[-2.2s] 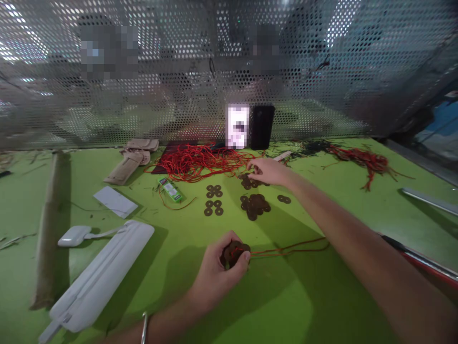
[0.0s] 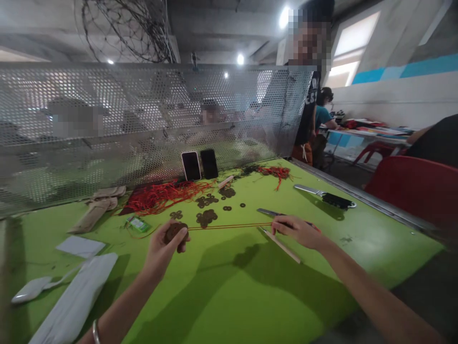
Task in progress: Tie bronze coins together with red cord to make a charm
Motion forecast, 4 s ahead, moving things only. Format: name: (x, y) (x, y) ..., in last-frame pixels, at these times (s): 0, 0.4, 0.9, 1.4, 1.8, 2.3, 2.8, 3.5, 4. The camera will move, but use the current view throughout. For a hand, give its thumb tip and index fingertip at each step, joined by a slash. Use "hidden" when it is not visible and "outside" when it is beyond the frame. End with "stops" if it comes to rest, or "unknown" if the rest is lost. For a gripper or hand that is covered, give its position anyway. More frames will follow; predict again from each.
bronze coin charm with red cord: (175, 232) (182, 230) (187, 239) (189, 240) (198, 243) (202, 246) (205, 246) (196, 236) (196, 239)
left hand: (189, 229)/(183, 232) (197, 226)/(192, 229) (196, 233)/(193, 239) (201, 235)/(197, 243) (209, 240)/(208, 243) (215, 246)/(217, 243) (215, 248)/(214, 253) (202, 236)/(204, 236) (200, 234)/(203, 236)
right hand: (271, 225)/(272, 235) (281, 215)/(284, 223) (208, 241)/(205, 233) (216, 238)/(212, 237) (214, 239)/(210, 239) (215, 240)/(212, 241) (216, 237)/(213, 235) (217, 243)/(210, 242) (212, 256)/(209, 251)

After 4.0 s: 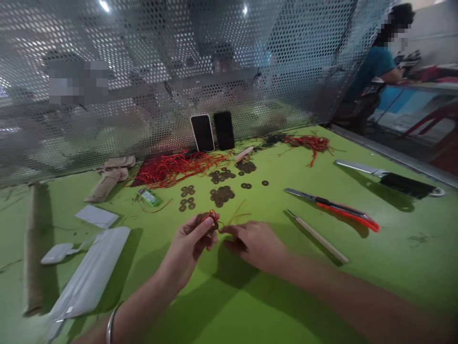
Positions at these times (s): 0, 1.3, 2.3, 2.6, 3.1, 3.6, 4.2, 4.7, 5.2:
bronze coin charm with red cord: (208, 222) (203, 224) (196, 217) (203, 224) (205, 228) (202, 227) (206, 230) stops
left hand: (214, 220)/(217, 219) (210, 224)/(214, 218) (208, 217)/(207, 214) (216, 224)/(214, 220) (218, 228)/(215, 228) (217, 224)/(213, 226) (222, 229)/(221, 228) stops
right hand: (228, 241)/(224, 233) (240, 245)/(237, 248) (225, 243)/(220, 212) (221, 240)/(219, 213) (220, 236)/(220, 222) (224, 231)/(225, 218) (220, 238)/(218, 223) stops

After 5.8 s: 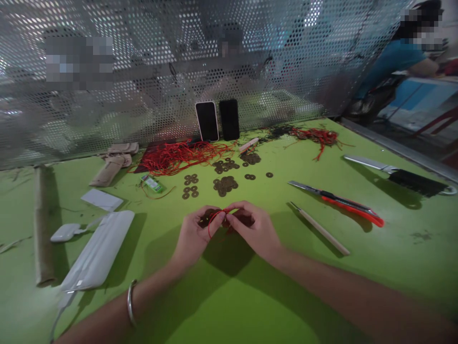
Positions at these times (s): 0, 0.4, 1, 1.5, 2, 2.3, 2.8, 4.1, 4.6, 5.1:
bronze coin charm with red cord: (210, 218) (212, 217) (212, 218) (212, 218) (215, 220) stops
left hand: (226, 219)/(227, 214) (226, 218)/(228, 214) (227, 218)/(228, 214) (229, 218)/(229, 217) (229, 221)/(229, 220) stops
right hand: (227, 219)/(224, 213) (227, 220)/(226, 216) (229, 218)/(226, 215) (234, 214)/(225, 215) (232, 223)/(229, 220) (234, 228)/(232, 225) (237, 226)/(237, 223) (231, 221)/(232, 220) (233, 213)/(235, 214) (232, 218)/(231, 219)

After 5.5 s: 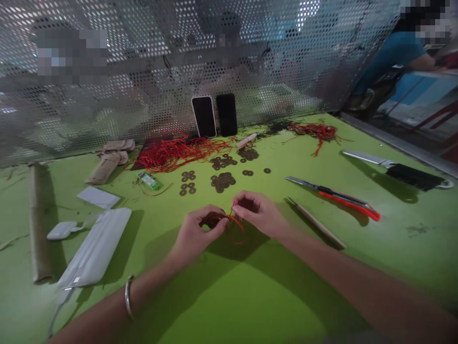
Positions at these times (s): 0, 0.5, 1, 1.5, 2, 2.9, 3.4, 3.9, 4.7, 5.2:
bronze coin charm with red cord: (213, 220) (214, 219) (215, 220) (213, 219) (213, 219) (212, 218) (213, 218) (214, 220) (207, 212) (206, 211)
left hand: (228, 222)/(228, 220) (228, 220)/(228, 220) (229, 222)/(229, 222) (229, 220)/(228, 221) (229, 221)/(229, 221) (228, 219)/(227, 220) (229, 219)/(227, 221) (230, 221)/(230, 223) (220, 212)/(220, 212) (219, 211)/(219, 211)
right hand: (232, 209)/(232, 210) (231, 207)/(231, 207) (229, 207)/(229, 211) (230, 205)/(232, 206) (229, 206)/(231, 206) (229, 204)/(227, 206) (243, 189)/(243, 188) (257, 176)/(262, 170) (249, 184)/(257, 169) (223, 223)/(226, 230)

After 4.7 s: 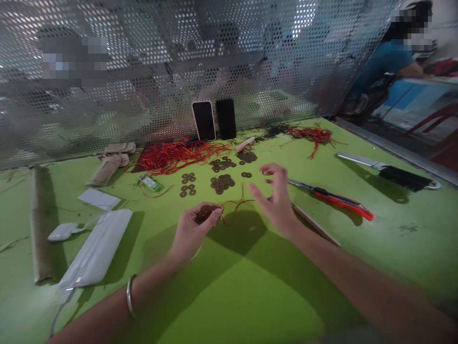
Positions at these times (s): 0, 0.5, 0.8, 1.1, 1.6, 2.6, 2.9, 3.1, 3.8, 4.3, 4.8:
right hand: (248, 185)/(256, 171) (223, 223)/(226, 229) (227, 230)/(230, 235) (230, 236)/(232, 239) (232, 233)/(233, 233) (225, 215)/(227, 219) (225, 220)/(225, 224) (225, 221)/(226, 225) (226, 225)/(226, 228) (226, 214)/(221, 209) (222, 216)/(223, 216)

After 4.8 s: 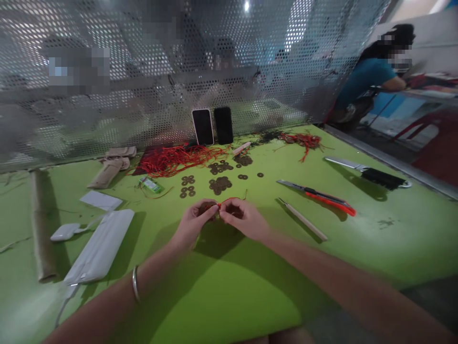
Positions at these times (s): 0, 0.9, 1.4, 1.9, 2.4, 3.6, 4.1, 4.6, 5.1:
bronze coin charm with red cord: (208, 207) (213, 218) (221, 214) (220, 219) (220, 220) (207, 212) (204, 211) (205, 211) (207, 214)
left hand: (219, 208)/(219, 207) (217, 223)/(223, 216) (225, 213)/(231, 209) (231, 223)/(228, 226) (230, 226)/(231, 223) (219, 208)/(220, 213) (220, 211)/(220, 214) (219, 209)/(220, 214) (222, 212)/(223, 216)
right hand: (220, 213)/(220, 213) (221, 211)/(223, 221) (228, 210)/(229, 221) (229, 216)/(231, 224) (231, 216)/(233, 223) (225, 225)/(231, 242) (250, 200)/(243, 198) (224, 238)/(215, 238) (228, 238)/(220, 242)

